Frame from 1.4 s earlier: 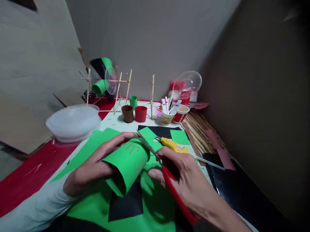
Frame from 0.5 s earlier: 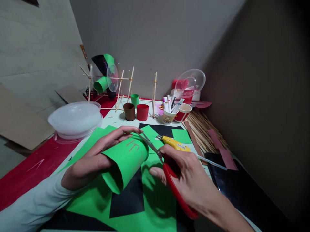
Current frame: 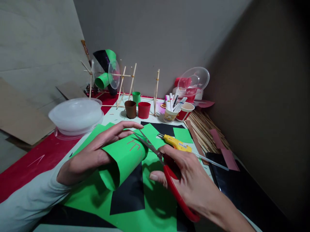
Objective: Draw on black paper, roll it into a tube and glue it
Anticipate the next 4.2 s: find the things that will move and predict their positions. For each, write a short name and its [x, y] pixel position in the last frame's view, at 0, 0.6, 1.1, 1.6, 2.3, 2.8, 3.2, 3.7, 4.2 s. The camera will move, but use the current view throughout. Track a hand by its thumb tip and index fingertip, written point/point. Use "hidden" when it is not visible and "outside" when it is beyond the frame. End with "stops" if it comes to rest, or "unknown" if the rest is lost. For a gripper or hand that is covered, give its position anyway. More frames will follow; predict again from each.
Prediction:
green paper tube with red drawings: [123, 160] [126, 161] [121, 159] [123, 163] [124, 161] [125, 157] [121, 150] [124, 140] [116, 132]
red-handled scissors: [167, 168] [167, 168] [167, 168] [165, 169] [167, 170] [167, 170] [182, 155] [182, 149] [180, 147]
left hand: [131, 146]/[139, 125] [129, 156]/[142, 128] [132, 147]/[141, 124] [132, 148]/[141, 125] [136, 151]/[142, 124] [134, 150]/[140, 122] [123, 139]/[137, 121] [128, 126]/[129, 128] [120, 130]/[122, 121]
right hand: [145, 174]/[166, 171] [147, 170]/[166, 172] [149, 170]/[168, 176] [144, 176]/[168, 173] [153, 168]/[166, 176] [153, 166]/[166, 173] [163, 150]/[174, 158] [163, 147]/[170, 146] [162, 146]/[170, 147]

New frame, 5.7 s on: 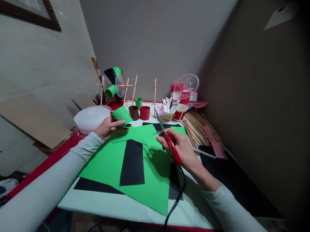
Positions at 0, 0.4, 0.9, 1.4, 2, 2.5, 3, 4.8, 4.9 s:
green paper tube with red drawings: [122, 117] [133, 124] [130, 127] stops
red-handled scissors: [168, 138] [169, 137] [158, 146] [153, 151] [152, 158] [146, 161] [149, 158] [165, 139] [166, 138]
left hand: [126, 118]/[128, 116] [133, 126]/[134, 122] [126, 124]/[128, 117] [149, 136]/[146, 123] [134, 125]/[134, 114] [134, 143]/[143, 123] [140, 145]/[141, 133] outside [124, 161]/[136, 168]
right hand: [154, 137]/[161, 141] [154, 137]/[160, 139] [146, 155]/[148, 151] [152, 157]/[142, 159] [160, 167]/[139, 167] [147, 164]/[135, 171] [147, 163]/[135, 172] [176, 137]/[156, 146] [176, 136]/[156, 146]

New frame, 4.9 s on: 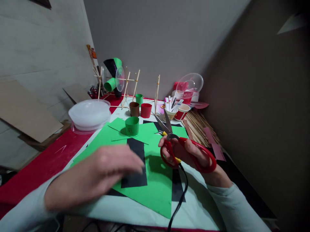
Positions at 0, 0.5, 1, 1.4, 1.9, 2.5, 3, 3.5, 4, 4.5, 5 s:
green paper tube with red drawings: [132, 126] [135, 122] [156, 132] [156, 131] [157, 133] [148, 144] [136, 128] [136, 134] [136, 138] [141, 133] [136, 137]
red-handled scissors: [175, 140] [172, 139] [178, 133] [179, 134] [182, 135] [178, 139] [169, 146] stops
left hand: [131, 164]/[144, 172] [136, 124]/[132, 123] [144, 131]/[151, 137] [142, 130]/[151, 131] [145, 135]/[163, 130] [150, 139]/[155, 128] [132, 121]/[137, 114] unknown
right hand: [188, 139]/[163, 148] [179, 136]/[160, 143] [168, 131]/[168, 129] [165, 136]/[170, 129] [165, 137]/[172, 129] [163, 140]/[168, 132] [157, 149]/[160, 144] [154, 150]/[161, 143] [154, 152]/[161, 143] [155, 149]/[162, 146] [157, 147]/[162, 145]

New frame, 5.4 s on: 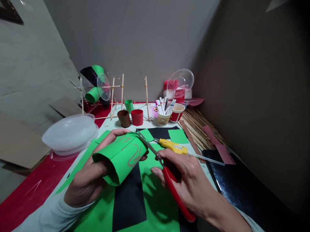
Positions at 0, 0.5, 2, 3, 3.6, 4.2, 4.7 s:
green paper tube with red drawings: [121, 158] [122, 157] [121, 176] [122, 178] [119, 176] stops
red-handled scissors: [165, 168] [165, 168] [160, 175] [161, 177] [163, 174] [162, 176] [163, 178]
left hand: [118, 157]/[126, 131] [118, 154]/[128, 131] [129, 166]/[129, 143] [133, 163]/[132, 145] [129, 160]/[131, 145] [128, 163]/[129, 145] [128, 163]/[129, 146]
right hand: [153, 168]/[155, 165] [153, 169]/[158, 171] [137, 205]/[144, 164] [143, 186]/[155, 178] [142, 179]/[156, 172] [143, 189]/[157, 177] [148, 183]/[155, 178]

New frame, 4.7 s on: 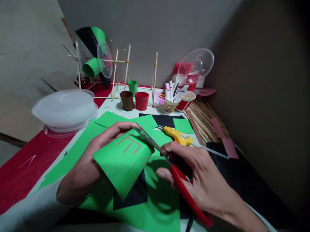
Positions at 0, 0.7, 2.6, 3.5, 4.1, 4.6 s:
green paper tube with red drawings: [124, 161] [125, 159] hidden [129, 168] [132, 164] [127, 169]
red-handled scissors: [172, 166] [172, 164] [174, 164] [168, 165] [169, 165] [185, 143]
right hand: [155, 169]/[163, 165] [158, 163]/[165, 167] [150, 169]/[164, 161] [148, 171]/[163, 164] [156, 162]/[169, 170] [164, 143]/[172, 150]

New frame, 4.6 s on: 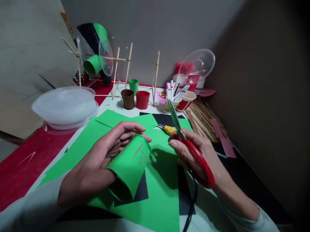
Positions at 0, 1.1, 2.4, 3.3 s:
green paper tube with red drawings: [129, 166] [137, 162] [104, 127] [104, 127]
red-handled scissors: [186, 142] [183, 147] [179, 148] outside
left hand: [142, 157]/[144, 132] [146, 163]/[143, 121] [103, 101]/[105, 103] outside/[137, 186]
right hand: [166, 141]/[173, 148] [157, 157]/[172, 137] [169, 151]/[162, 154] unknown

